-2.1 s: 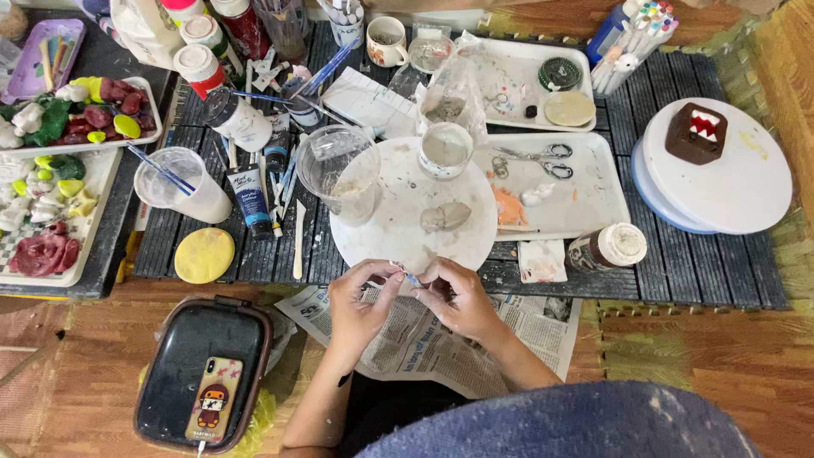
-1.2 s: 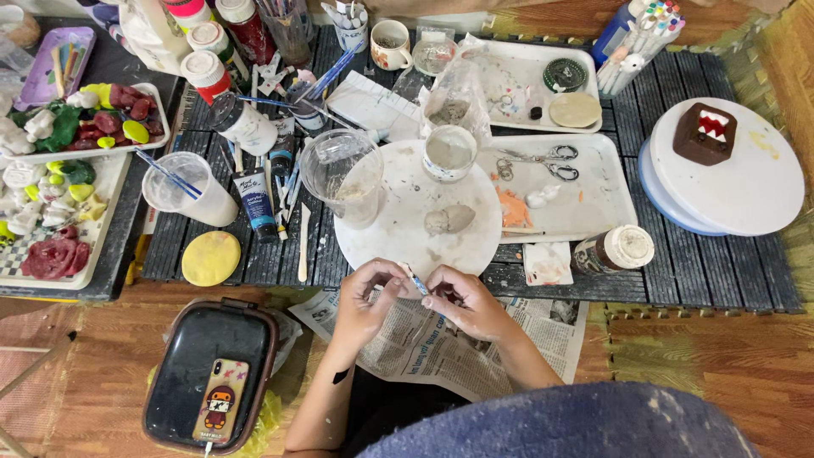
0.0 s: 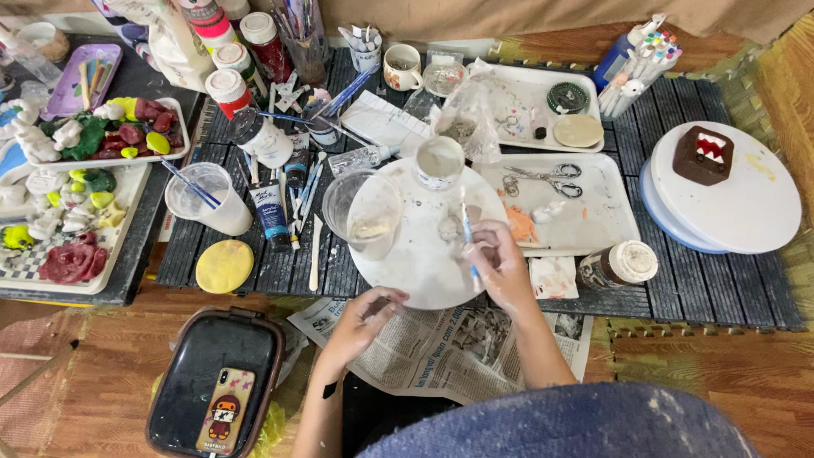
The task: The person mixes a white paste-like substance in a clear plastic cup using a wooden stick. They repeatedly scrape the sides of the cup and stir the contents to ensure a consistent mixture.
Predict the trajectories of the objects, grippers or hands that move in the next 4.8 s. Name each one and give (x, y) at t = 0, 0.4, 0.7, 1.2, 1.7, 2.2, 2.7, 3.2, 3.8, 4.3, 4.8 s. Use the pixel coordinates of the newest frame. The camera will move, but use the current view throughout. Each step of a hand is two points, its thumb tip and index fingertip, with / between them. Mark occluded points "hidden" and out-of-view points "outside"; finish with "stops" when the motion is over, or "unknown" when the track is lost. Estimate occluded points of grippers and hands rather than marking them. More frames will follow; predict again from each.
blue sculpting tool: (468, 239) (424, 292) (333, 358) (328, 238) (341, 242) stops
clear plastic mixing cup: (364, 215) (364, 215) (364, 215) (364, 215) (364, 215) (364, 215) (364, 215) (364, 215) (411, 237) (436, 247) (464, 276)
lump of grey clay: (455, 224) (455, 224) (455, 224) (454, 204) (461, 211) (498, 236) (503, 233) (500, 234) (460, 236) (466, 246) (479, 255)
left hand: (395, 310)/(403, 302) (412, 335)/(414, 329) (333, 368)/(338, 365) (321, 265)/(309, 257) (445, 310)/(441, 303) (488, 255)/(488, 210) (493, 243)/(504, 213) (498, 268)/(500, 205) (397, 270)/(345, 226) (427, 270)/(389, 225) (445, 309)/(399, 245)
right hand: (465, 250)/(471, 233) (430, 294)/(441, 283) (459, 219)/(481, 195) (437, 202)/(443, 189) (439, 202)/(453, 198) (548, 202)/(542, 196) (530, 195)/(522, 198) (517, 200)/(514, 202) (441, 235)/(456, 235) (448, 256)/(458, 239) (464, 258)/(469, 243)

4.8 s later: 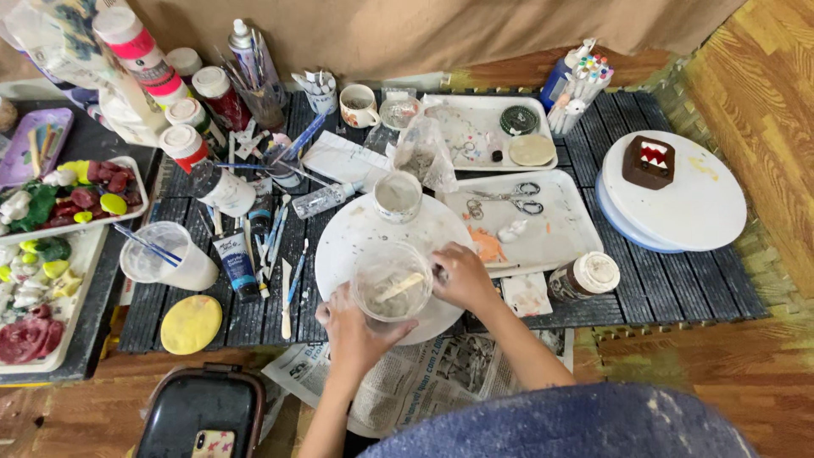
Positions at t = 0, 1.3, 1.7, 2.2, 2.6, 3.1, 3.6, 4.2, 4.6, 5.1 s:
clear plastic mixing cup: (392, 285) (425, 279) (415, 286) (407, 285) (406, 272) (427, 298) (438, 291) (420, 288) stops
wooden stirring stick: (399, 286) (422, 285) (416, 273) (405, 282) (411, 263) (415, 286) (442, 294) (424, 290) (426, 285) (411, 292)
lump of grey clay: (441, 271) (448, 239) stops
left hand: (414, 328)/(363, 271) (420, 300)/(391, 256) (418, 293)/(388, 256) (413, 297)/(385, 253) (426, 306)/(397, 259) (430, 316)/(407, 268) (433, 320)/(412, 271) stops
right hand: (429, 276)/(432, 261) (469, 299)/(460, 282) (467, 291)/(451, 272) (457, 289)/(438, 275) (439, 278)/(424, 266) (421, 282)/(430, 278) (467, 303)/(477, 298) (440, 278)/(453, 272) (446, 285)/(437, 292) (431, 286)/(434, 282)

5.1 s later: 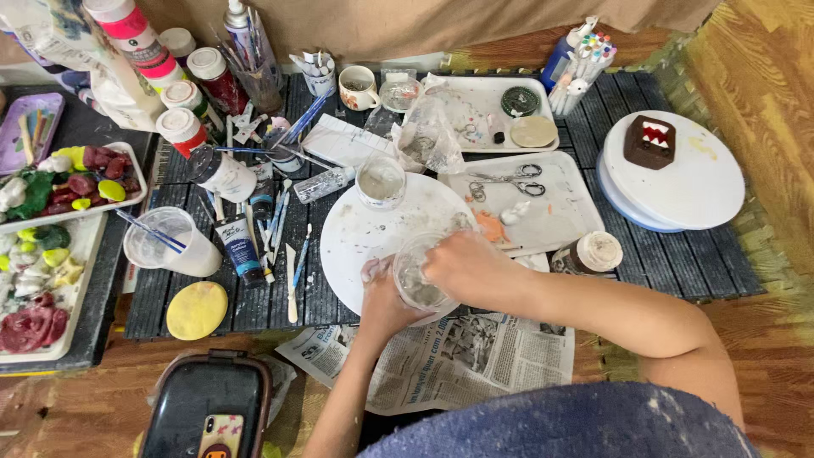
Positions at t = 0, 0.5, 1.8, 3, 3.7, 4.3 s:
clear plastic mixing cup: (426, 274) (430, 279) (423, 276) (438, 273) (408, 263) (411, 258)
wooden stirring stick: (422, 281) hidden (427, 281) hidden (410, 277) (421, 252)
left hand: (437, 311)/(413, 257) (445, 311)/(420, 262) (438, 312)/(414, 265) (439, 310)/(408, 261) (386, 282)/(367, 234) (408, 286)/(367, 238)
right hand: (437, 274)/(439, 270) (440, 275)/(438, 276) (445, 267)/(445, 264) (447, 272)/(456, 267) (465, 293)/(438, 282) (471, 262)/(454, 251)

